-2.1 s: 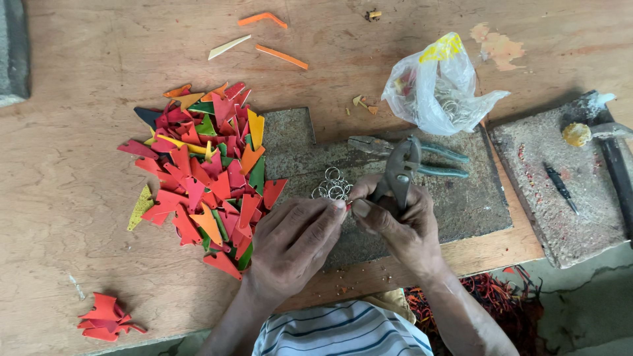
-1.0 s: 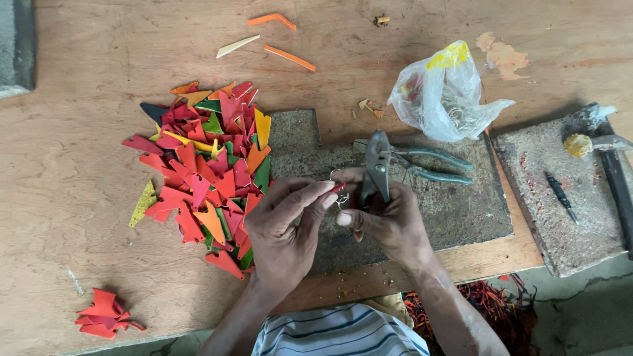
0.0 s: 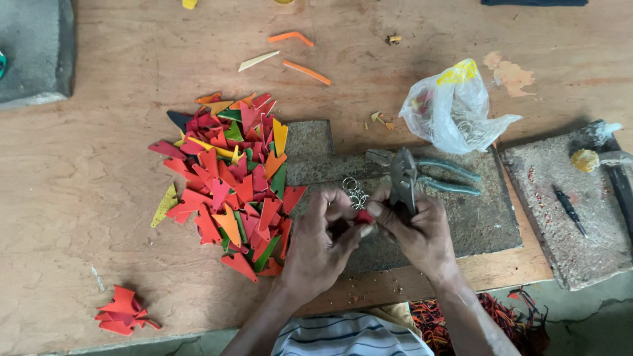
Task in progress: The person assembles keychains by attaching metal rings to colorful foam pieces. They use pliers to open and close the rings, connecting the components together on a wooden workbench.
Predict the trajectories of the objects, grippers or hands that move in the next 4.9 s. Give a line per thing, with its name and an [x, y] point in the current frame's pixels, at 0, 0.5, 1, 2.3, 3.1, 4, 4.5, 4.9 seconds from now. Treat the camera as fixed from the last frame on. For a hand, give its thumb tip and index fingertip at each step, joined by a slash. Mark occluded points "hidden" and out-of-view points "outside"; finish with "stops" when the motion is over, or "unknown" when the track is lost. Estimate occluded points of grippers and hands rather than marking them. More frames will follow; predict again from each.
grey metal slip-joint pliers: [404, 182] [428, 191] [458, 233] [443, 197] stops
crimson foam piece with key ring: [362, 216] [355, 180] [321, 163] [329, 184] [333, 228] [327, 223] [345, 124] [381, 77]
straight orange strip: [308, 72] [308, 72] [308, 72] [305, 71] [305, 19] stops
left hand: [365, 224]/[345, 204] [343, 204]/[352, 199] [328, 192]/[330, 178] [335, 215]/[332, 190] [342, 237]/[337, 244] [336, 234]/[334, 239] [358, 166]/[360, 137] [390, 112]/[403, 83]
right hand: [374, 209]/[372, 210] [419, 197]/[422, 186] [446, 249]/[460, 217] [335, 79]/[328, 63] [367, 72]/[368, 77] [400, 120]/[382, 80] [419, 109]/[409, 74] [387, 152]/[374, 153]

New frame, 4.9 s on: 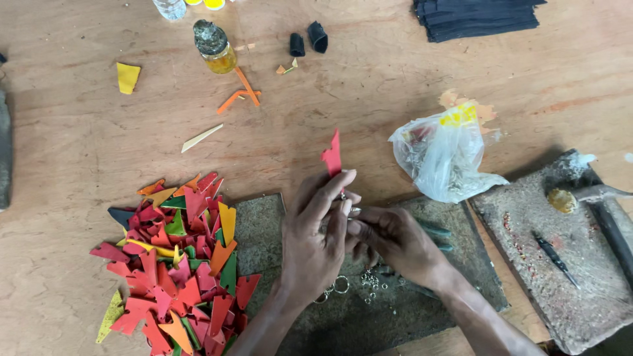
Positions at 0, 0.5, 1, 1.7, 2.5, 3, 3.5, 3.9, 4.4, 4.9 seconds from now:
crimson foam piece with key ring: [333, 156] [354, 151] [349, 148] [351, 146] [348, 150] [331, 157] stops
red-orange foam piece: [247, 289] [247, 289] hidden hidden hidden hidden [258, 286] [260, 284] [286, 310] [277, 303]
left hand: [344, 202]/[352, 173] [351, 179]/[361, 163] [353, 172]/[366, 152] [339, 183]/[350, 158] [334, 176]/[349, 150] [276, 195]/[271, 192] [261, 302]/[254, 289] [268, 279]/[259, 278] [286, 294]/[281, 281] [273, 315]/[281, 286]
right hand: [356, 229]/[344, 228] [422, 247]/[412, 222] [410, 233]/[404, 208] [423, 207]/[410, 184] [392, 216]/[390, 199] [356, 249]/[345, 228] [349, 278]/[339, 264] [359, 281]/[350, 267] [386, 285]/[381, 279] [384, 295]/[366, 292]

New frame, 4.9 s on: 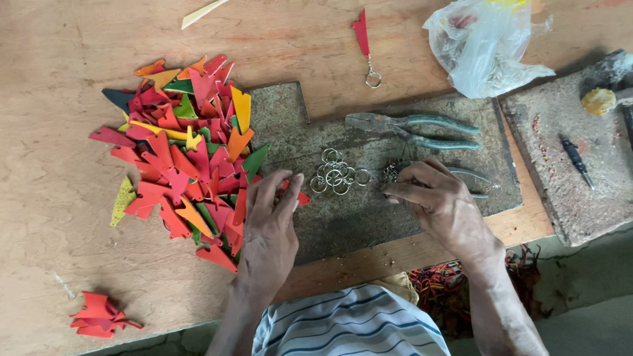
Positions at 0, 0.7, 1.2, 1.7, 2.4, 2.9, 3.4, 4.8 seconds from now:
red-orange foam piece: [297, 195] [314, 194] [306, 186] [313, 181] [314, 190] [328, 194] hidden hidden
left hand: [291, 209]/[301, 179] [329, 193]/[326, 186] [327, 183]/[325, 168] [328, 184]/[327, 166] [338, 190]/[331, 180] [338, 197]/[331, 195] [318, 195]/[329, 183] [317, 183]/[320, 175]
right hand: [404, 197]/[388, 192] [370, 184]/[357, 183] [359, 182]/[339, 178] [348, 171]/[350, 146] [347, 180]/[344, 166] [351, 190]/[351, 190] [358, 191]/[351, 183] [340, 190]/[338, 180]

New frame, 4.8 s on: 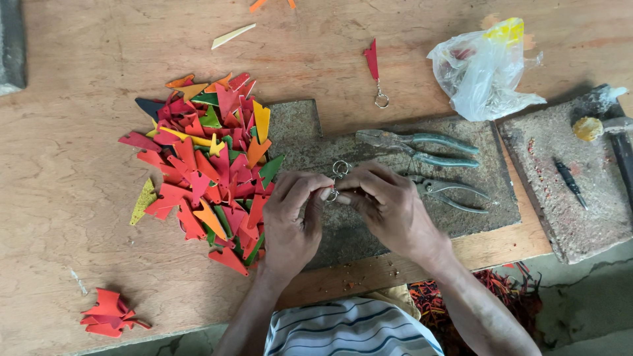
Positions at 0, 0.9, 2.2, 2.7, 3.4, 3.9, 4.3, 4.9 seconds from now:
red-orange foam piece: hidden hidden [325, 200] [325, 201] [323, 199] [324, 198] [322, 197] [314, 189]
metal key ring with chain: hidden [356, 186] [361, 163] [354, 164] [354, 163] [353, 162] [353, 161] [339, 184]
left hand: [324, 190]/[327, 182] [325, 190]/[325, 178] [340, 185]/[335, 176] [342, 185]/[338, 174] [340, 182]/[333, 172] [340, 183]/[335, 172] [338, 181]/[331, 171] [330, 175]/[323, 166]
right hand: [345, 198]/[343, 187] [356, 209]/[343, 197] [367, 157]/[356, 147] [361, 156]/[352, 145] [361, 156]/[351, 146] [360, 154]/[349, 145] [361, 152]/[349, 143] [348, 174]/[345, 156]

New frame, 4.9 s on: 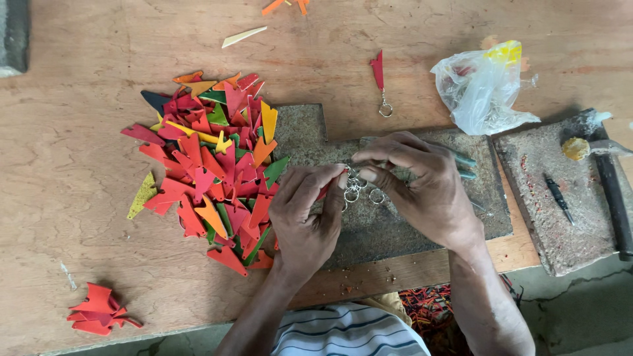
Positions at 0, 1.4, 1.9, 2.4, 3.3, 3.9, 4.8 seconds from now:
grey metal slip-joint pliers: [441, 188] [441, 188] [441, 188] [453, 196] [471, 165] [416, 178] [404, 154]
red-orange foam piece: [327, 188] [365, 187] [389, 186] [376, 181] [351, 177] [335, 175] [333, 176]
metal key ring with chain: [352, 184] [353, 202] hidden hidden [373, 191] [358, 185] [354, 186]
teal-handled pliers: [457, 161] [418, 148] [435, 147] [447, 152] stops
left hand: [343, 176]/[337, 166] [373, 188]/[375, 174] [394, 191]/[397, 184] [389, 181]/[390, 169] [367, 177]/[370, 170] [352, 172]/[351, 163] [351, 173]/[349, 166]
right hand: [360, 175]/[359, 157] [421, 160]/[424, 141] [425, 168]/[434, 140] [445, 215]/[446, 192] [475, 193]/[466, 181] [418, 199]/[403, 189] [386, 186]/[401, 162]

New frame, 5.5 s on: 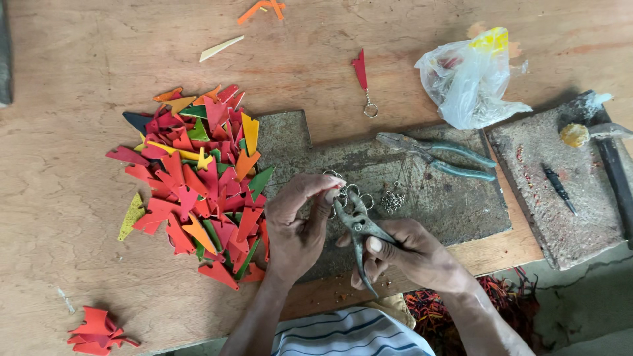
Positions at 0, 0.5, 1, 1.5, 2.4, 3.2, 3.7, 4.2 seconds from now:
grey metal slip-joint pliers: [360, 227] [363, 225] [363, 226] [364, 225] [370, 231] [373, 230] [376, 229] [378, 228]
left hand: [333, 192]/[335, 182] [337, 194]/[338, 184] [335, 194]/[336, 186] [334, 194]/[334, 184] [334, 197]/[345, 192] [334, 197]/[345, 191] [322, 205]/[343, 190] [326, 215]/[343, 194]
right hand: [373, 244]/[350, 245] [370, 240]/[350, 245] [370, 241]/[347, 247] [369, 237]/[358, 255] [381, 244]/[360, 257] [380, 244]/[366, 258] [386, 242]/[373, 254] [391, 240]/[392, 257]

